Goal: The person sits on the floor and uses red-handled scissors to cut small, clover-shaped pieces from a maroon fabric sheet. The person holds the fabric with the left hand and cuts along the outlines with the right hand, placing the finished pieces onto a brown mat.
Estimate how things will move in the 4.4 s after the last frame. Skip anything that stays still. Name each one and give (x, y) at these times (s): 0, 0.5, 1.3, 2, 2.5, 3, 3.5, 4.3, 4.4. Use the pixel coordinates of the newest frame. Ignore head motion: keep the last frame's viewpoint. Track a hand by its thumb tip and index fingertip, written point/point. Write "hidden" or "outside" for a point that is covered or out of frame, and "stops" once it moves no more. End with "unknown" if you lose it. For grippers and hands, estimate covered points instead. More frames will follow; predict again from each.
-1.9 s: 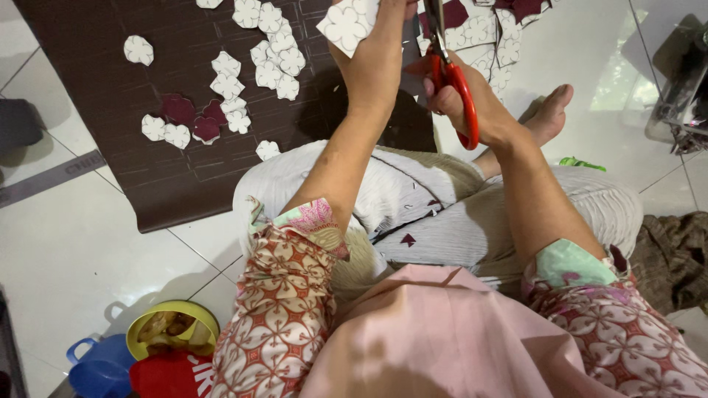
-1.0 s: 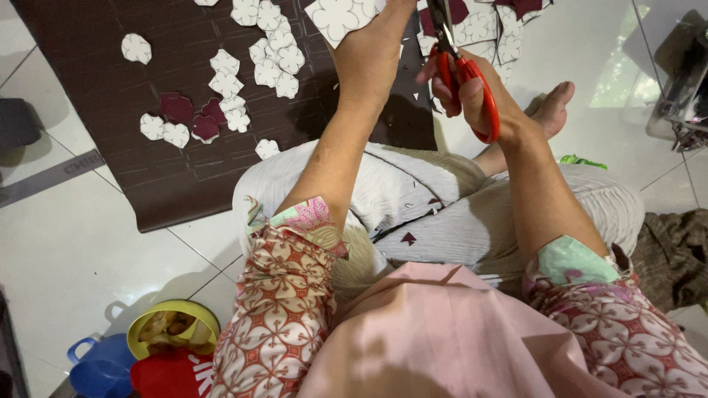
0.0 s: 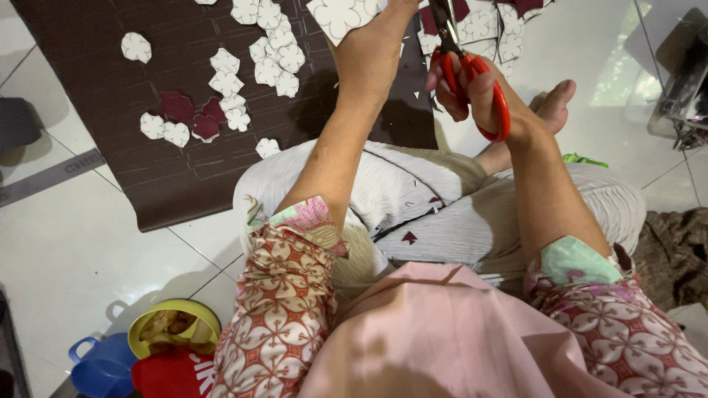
red-handled scissors: (456, 55) (456, 56) (453, 55) (453, 54) (457, 54) (460, 51) (468, 48) (511, 23) (492, 28)
maroon fabric sheet with white patterned backing: (343, 14) (345, 14) (355, 22) (358, 25) (360, 24) (358, 22) (356, 23) (397, 3) outside
left hand: outside outside (420, 0)/(431, 10) outside/(434, 7) (423, 2)/(434, 6) (423, 3)/(434, 12) (420, 6)/(432, 17) (419, 0)/outside outside
right hand: (486, 77)/(434, 88) (478, 72)/(438, 82) (475, 72)/(436, 91) (497, 84)/(432, 89) (471, 82)/(444, 82) (487, 69)/(449, 88) (501, 65)/(449, 81) (478, 27)/(471, 40) (477, 27)/(452, 39)

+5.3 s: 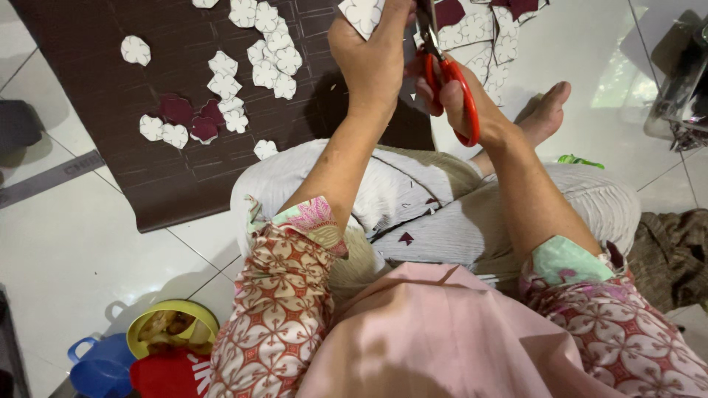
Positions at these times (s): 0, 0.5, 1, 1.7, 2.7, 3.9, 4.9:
red-handled scissors: (439, 62) (442, 60) (443, 58) (449, 57) (456, 56) (509, 28) (438, 59)
maroon fabric sheet with white patterned backing: (363, 13) (370, 14) (363, 15) (361, 15) (358, 13) (439, 13) outside
left hand: outside outside outside outside outside (442, 19)/(455, 23) outside
right hand: (460, 93)/(414, 82) (479, 98)/(416, 84) (485, 88)/(419, 88) (490, 83)/(431, 94) (493, 76)/(443, 94) (467, 40)/(470, 37) (443, 84)/(413, 73)

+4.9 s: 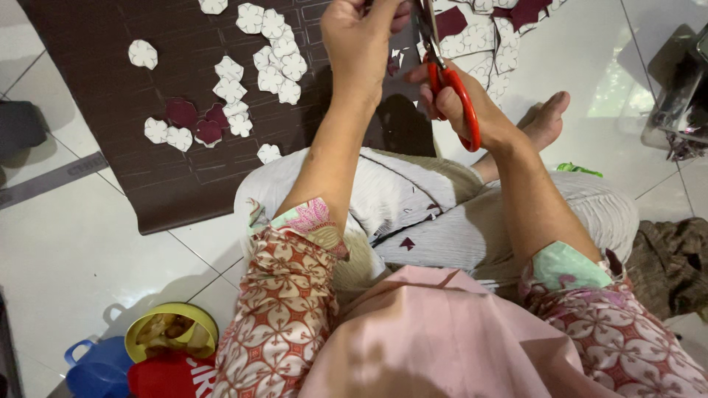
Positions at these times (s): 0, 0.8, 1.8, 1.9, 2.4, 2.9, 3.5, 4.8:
red-handled scissors: (440, 69) (446, 67) (449, 66) (449, 65) (450, 65) (453, 65) (455, 63) (503, 39)
maroon fabric sheet with white patterned backing: (387, 3) hidden hidden hidden hidden (393, 16) (394, 13) (450, 21)
left hand: outside/(398, 2) outside (415, 0)/(414, 7) outside/(412, 3) outside/(413, 2) outside/(418, 4) (416, 1)/(416, 4) (446, 33)/(449, 15)
right hand: (446, 93)/(415, 82) (479, 91)/(414, 88) (490, 88)/(419, 91) (491, 89)/(417, 90) (495, 88)/(419, 94) (498, 92)/(419, 93) (498, 88)/(427, 95) (455, 53)/(469, 32)

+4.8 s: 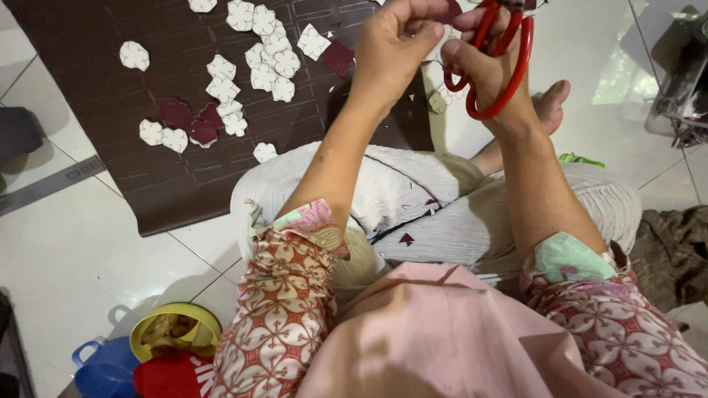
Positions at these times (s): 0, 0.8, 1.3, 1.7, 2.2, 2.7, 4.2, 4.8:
red-handled scissors: (500, 28) (513, 27) (530, 24) (529, 23) (506, 7) (483, 17) (479, 24) (439, 54)
maroon fabric sheet with white patterned backing: (445, 11) (446, 24) hidden hidden hidden (431, 20) (394, 6) outside
left hand: (441, 24)/(444, 5) (443, 35)/(445, 24) (311, 46)/(309, 35) (335, 56)/(323, 17) (377, 21)/(378, 7) (428, 45)/(452, 2) outside/(406, 2) outside
right hand: (451, 44)/(464, 22) (464, 36)/(481, 13) (490, 18)/(497, 11) (487, 17)/(491, 7) (462, 18)/(461, 16) (436, 38)/(428, 32) (439, 42)/(445, 33) (448, 82)/(410, 68)

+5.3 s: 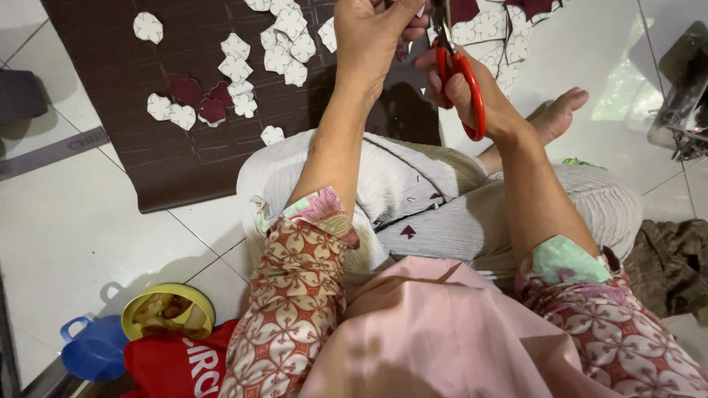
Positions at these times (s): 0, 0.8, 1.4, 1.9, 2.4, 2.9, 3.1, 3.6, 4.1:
red-handled scissors: (449, 53) (453, 57) (456, 57) (460, 57) (517, 30) (477, 40) (457, 53) (448, 59) (445, 59)
maroon fabric sheet with white patterned backing: (418, 7) (413, 15) (415, 20) (435, 21) (454, 22) outside outside (416, 3) (417, 7)
left hand: outside/(416, 5) outside/(419, 9) outside/(418, 13) (408, 3)/(408, 22) (449, 32)/(446, 25) outside outside outside outside/(407, 2)
right hand: (460, 82)/(420, 70) (490, 83)/(423, 84) (494, 82)/(429, 91) (490, 75)/(441, 92) (462, 43)/(481, 19) (476, 32)/(447, 46) (468, 67)/(429, 66) (462, 79)/(419, 73) (462, 83)/(414, 75)

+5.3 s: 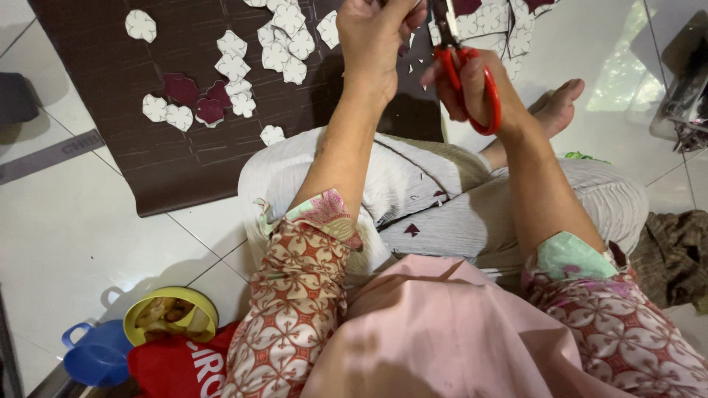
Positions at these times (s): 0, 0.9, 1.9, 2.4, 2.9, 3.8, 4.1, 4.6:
red-handled scissors: (456, 51) (461, 53) (461, 58) (477, 65) (510, 28) (513, 19) (514, 22) (458, 45)
maroon fabric sheet with white patterned backing: (414, 6) (420, 15) (419, 20) (414, 33) (447, 21) (447, 34) (440, 25) outside
left hand: outside outside/(412, 13) outside/(415, 16) (410, 13)/(407, 30) (438, 3)/(450, 17) (445, 37)/(443, 31) (439, 29)/(438, 10) outside
right hand: (481, 66)/(434, 84) (478, 80)/(436, 77) (508, 87)/(439, 94) (511, 84)/(466, 105) (467, 43)/(468, 27) (462, 39)/(475, 17) (459, 41)/(471, 17) (452, 57)/(432, 58)

